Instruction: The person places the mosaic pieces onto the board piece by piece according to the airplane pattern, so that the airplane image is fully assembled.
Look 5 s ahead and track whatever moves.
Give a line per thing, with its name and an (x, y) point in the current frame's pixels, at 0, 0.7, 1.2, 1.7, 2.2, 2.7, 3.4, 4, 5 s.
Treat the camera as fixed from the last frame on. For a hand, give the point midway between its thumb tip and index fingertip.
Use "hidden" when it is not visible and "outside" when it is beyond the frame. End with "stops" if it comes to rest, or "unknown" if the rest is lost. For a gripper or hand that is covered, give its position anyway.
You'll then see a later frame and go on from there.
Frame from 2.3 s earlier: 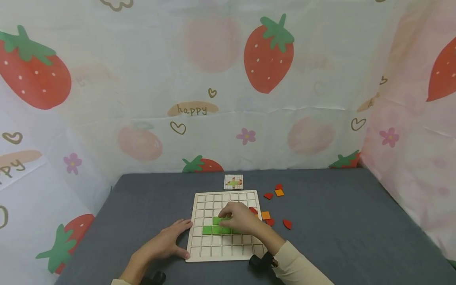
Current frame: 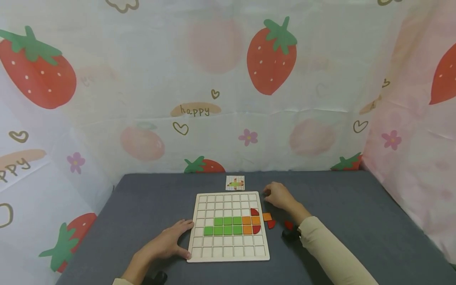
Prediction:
red quarter-circle mosaic piece: (268, 193) (269, 194) (268, 194) (265, 194) (256, 195) (243, 199) (223, 208) (211, 217) (208, 221)
right hand: (259, 193) (262, 194) (261, 195) (256, 194) (248, 195) (236, 199) (218, 207) (207, 215) (206, 217)

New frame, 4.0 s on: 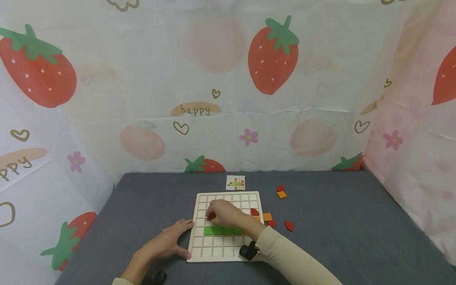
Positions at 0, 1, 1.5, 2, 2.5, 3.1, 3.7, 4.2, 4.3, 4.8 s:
right hand: (207, 214) (206, 217) (218, 212) (235, 212) (254, 211) (271, 217) (277, 223) stops

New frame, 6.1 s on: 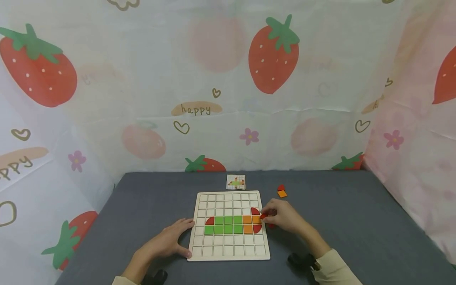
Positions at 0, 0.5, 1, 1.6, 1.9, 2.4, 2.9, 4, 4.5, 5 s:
red quarter-circle mosaic piece: (264, 215) (250, 214) (235, 214) (220, 219) (211, 222) (202, 226) (198, 228) stops
right hand: (257, 212) (244, 211) (230, 210) (216, 216) (209, 218) (200, 221) (197, 225) (199, 226) (199, 226) (197, 222)

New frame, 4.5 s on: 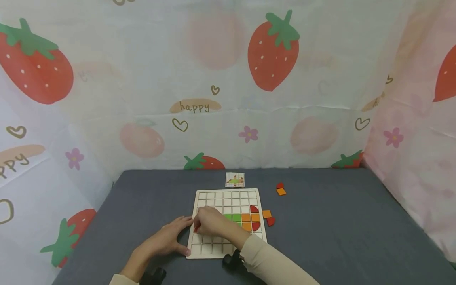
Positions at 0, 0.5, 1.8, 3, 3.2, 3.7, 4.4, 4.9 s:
orange square mosaic piece: (281, 192) (281, 192) (281, 192) (281, 192) (280, 191) (278, 191) (272, 193) (268, 194)
right hand: (197, 224) (196, 220) (245, 194) (271, 186) (272, 187) (271, 187) (264, 188) (261, 191)

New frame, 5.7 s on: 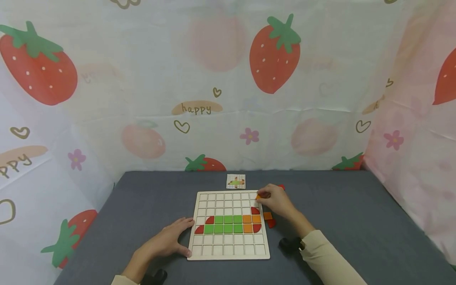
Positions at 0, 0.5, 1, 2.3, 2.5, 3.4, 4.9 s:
orange square mosaic piece: (260, 197) (252, 197) (244, 199) (229, 208) stops
right hand: (252, 193) (245, 194) (237, 197) (223, 205) (223, 206) (222, 206) (255, 179)

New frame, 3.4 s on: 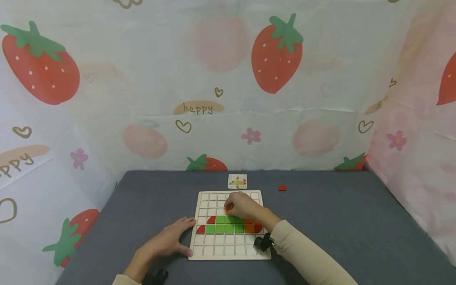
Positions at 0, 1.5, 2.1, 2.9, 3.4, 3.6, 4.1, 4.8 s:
right hand: (223, 206) (257, 179) (266, 178) (274, 187) (275, 187) (276, 186) (276, 187) (269, 187)

